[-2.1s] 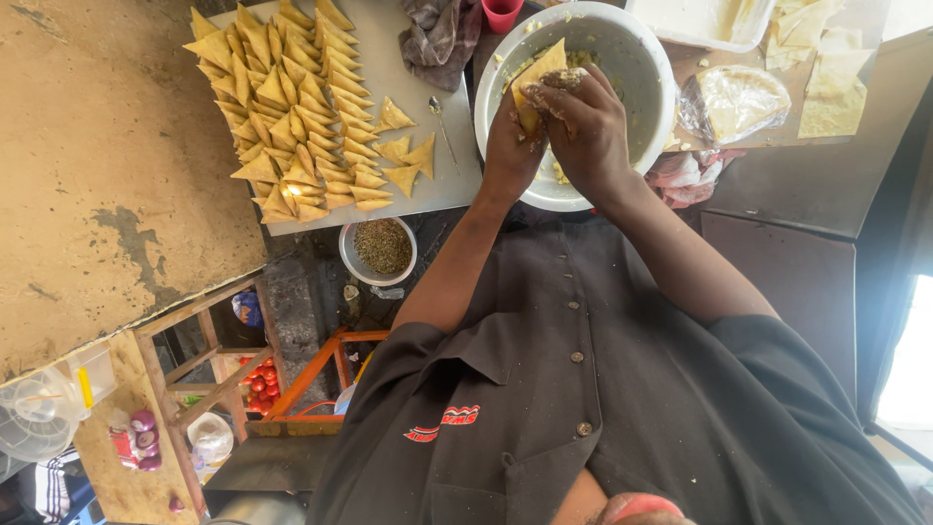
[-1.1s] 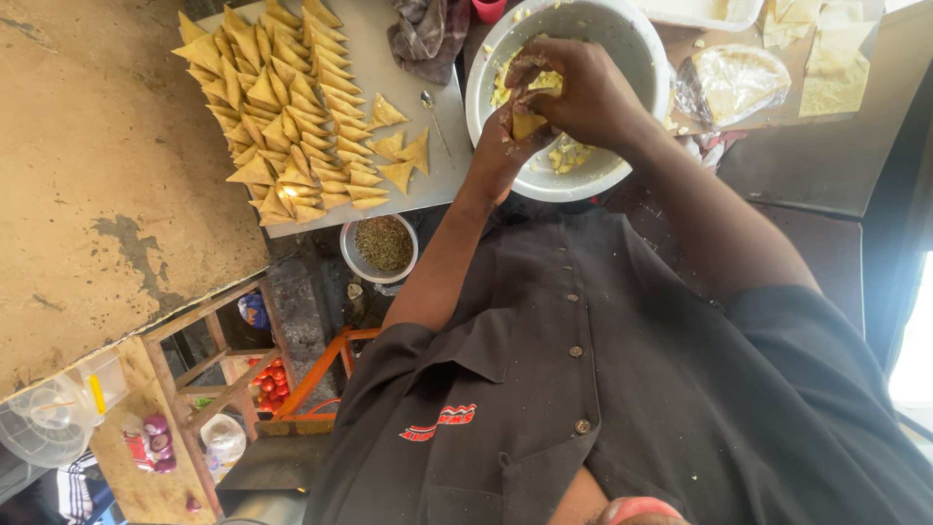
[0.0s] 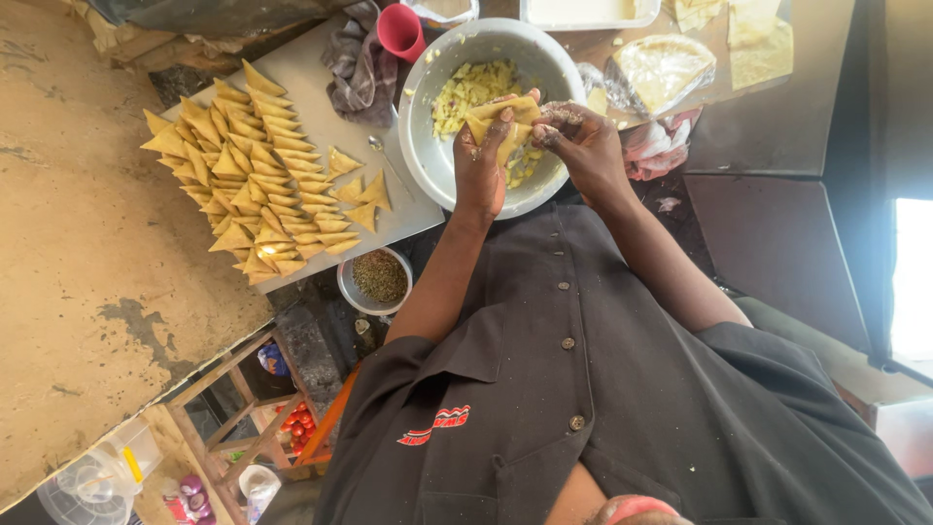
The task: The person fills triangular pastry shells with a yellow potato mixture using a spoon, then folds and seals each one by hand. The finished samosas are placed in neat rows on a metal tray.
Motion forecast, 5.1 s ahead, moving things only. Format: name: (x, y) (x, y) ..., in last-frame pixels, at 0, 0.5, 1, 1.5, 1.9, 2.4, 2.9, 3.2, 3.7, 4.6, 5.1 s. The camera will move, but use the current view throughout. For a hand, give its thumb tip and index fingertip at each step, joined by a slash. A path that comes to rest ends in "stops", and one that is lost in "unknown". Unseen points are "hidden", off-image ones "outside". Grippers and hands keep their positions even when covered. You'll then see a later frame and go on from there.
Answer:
triangular samosa pastry: (503, 122) (562, 90) (528, 125) (550, 79) (525, 81) (456, 124) (410, 157) (396, 174) (380, 179) (410, 173) (427, 165)
left hand: (507, 115)/(515, 94) (577, 91)/(563, 74) (543, 126)/(523, 118) (560, 90)/(545, 71) (520, 95)/(521, 70) (452, 141)/(452, 112) (417, 171)/(411, 146) (405, 188)/(397, 160) (387, 194)/(376, 171) (411, 185)/(408, 156) (418, 170)/(431, 145)
right hand: (540, 129)/(538, 118) (598, 95)/(601, 73) outside/(611, 1) (633, 44)/(606, 43) (588, 100)/(559, 70) (516, 131)/(475, 109) (460, 142)/(417, 104) (439, 192)/(389, 172) (434, 178)/(382, 158) (424, 172)/(404, 118) (445, 165)/(413, 144)

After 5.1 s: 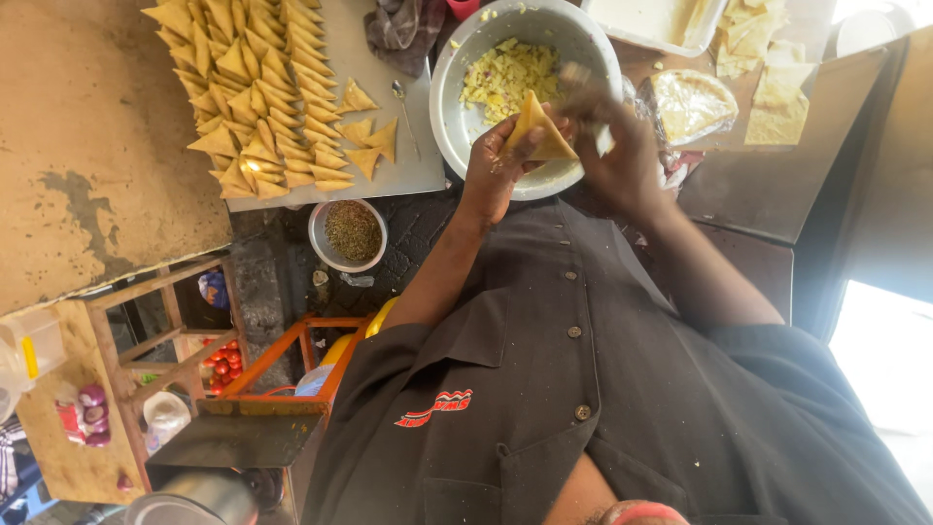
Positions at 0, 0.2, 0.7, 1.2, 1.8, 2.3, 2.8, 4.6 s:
triangular samosa pastry: (538, 133) (566, 154) (547, 107) (527, 118) (499, 190) (436, 227) (367, 150) (373, 149)
left hand: (533, 134)/(546, 114) (573, 153)/(581, 137) (552, 126)/(552, 99) (549, 135)/(537, 105) (487, 180)/(494, 161) (424, 228)/(416, 208) (355, 159)/(338, 134) (675, 167)/(677, 165)
right hand: (572, 136)/(555, 103) (581, 121)/(569, 63) (594, 78)/(598, 13) (575, 102)/(583, 61) (491, 168)/(488, 122) (404, 207)/(383, 179) (487, 163)/(465, 129) unknown

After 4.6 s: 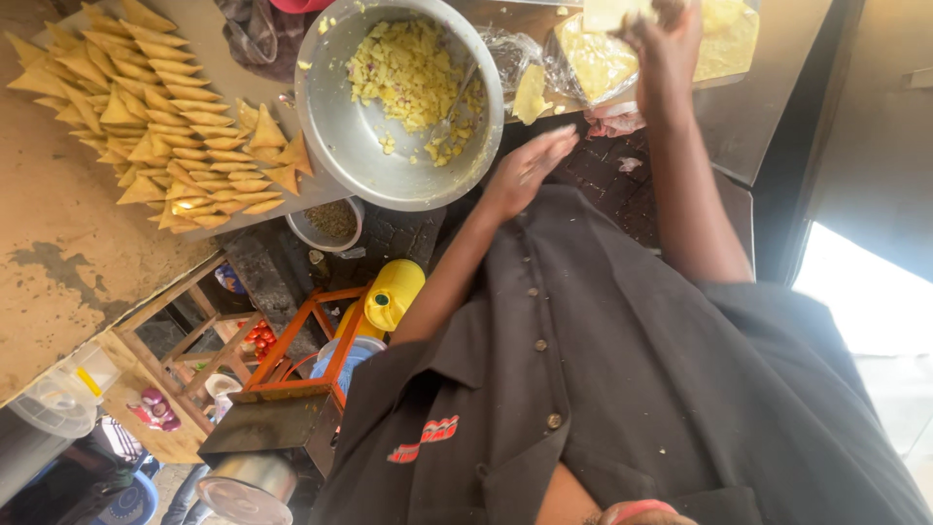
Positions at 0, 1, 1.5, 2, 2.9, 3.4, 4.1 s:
triangular samosa pastry: hidden (355, 248) (254, 296) (209, 291) (241, 260) (335, 209) (340, 195)
metal spoon: (458, 99) hidden hidden (441, 153) (433, 178) (363, 204) (386, 204)
left hand: (554, 148)/(567, 134) (389, 271)/(374, 241) (286, 290)/(251, 282) (246, 277)/(220, 278) (273, 258)/(235, 247) (364, 233)/(332, 199) (368, 214)/(330, 171)

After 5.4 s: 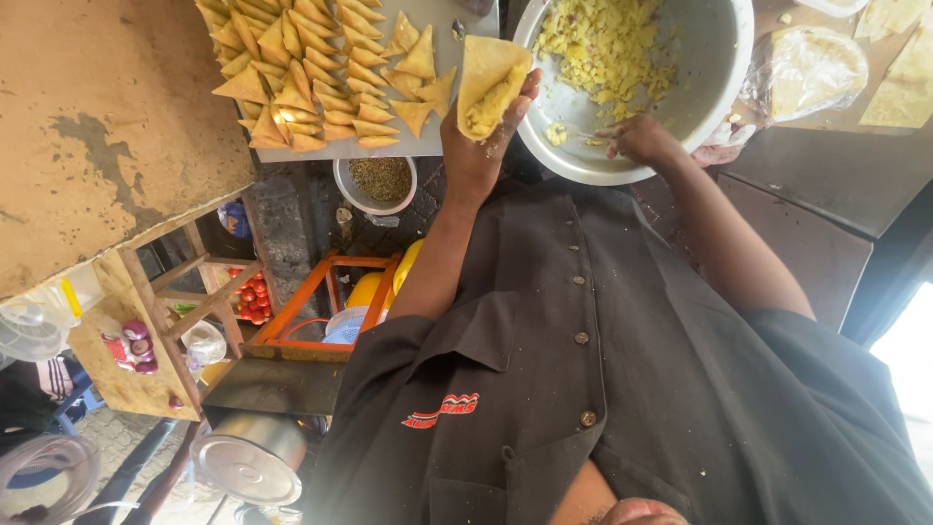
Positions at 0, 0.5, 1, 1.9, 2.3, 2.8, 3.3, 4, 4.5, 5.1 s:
triangular samosa pastry: (490, 88) (582, 78) (588, 75) (593, 25) (603, 27) (585, 32) (594, 31) (567, 45) (580, 50) (581, 48)
metal spoon: (586, 137) (662, 76) (638, 99) hidden hidden hidden hidden hidden hidden hidden
left hand: (529, 97)/(520, 62) (604, 98)/(587, 57) (603, 105)/(595, 51) (609, 81)/(603, 20) (613, 79)/(607, 6) (601, 65)/(600, 11) (603, 66)/(605, 29) (571, 42)/(579, 23) (583, 41)/(597, 19) (582, 38)/(590, 14)
right hand: (617, 140)/(608, 146) (695, 129)/(684, 92) (692, 149)/(670, 115) (611, 90)/(592, 71) (598, 82)/(596, 48) (591, 40)/(583, 20) (597, 35)/outside (605, 81)/(615, 54) (592, 83)/(601, 47) (608, 71)/(621, 50)

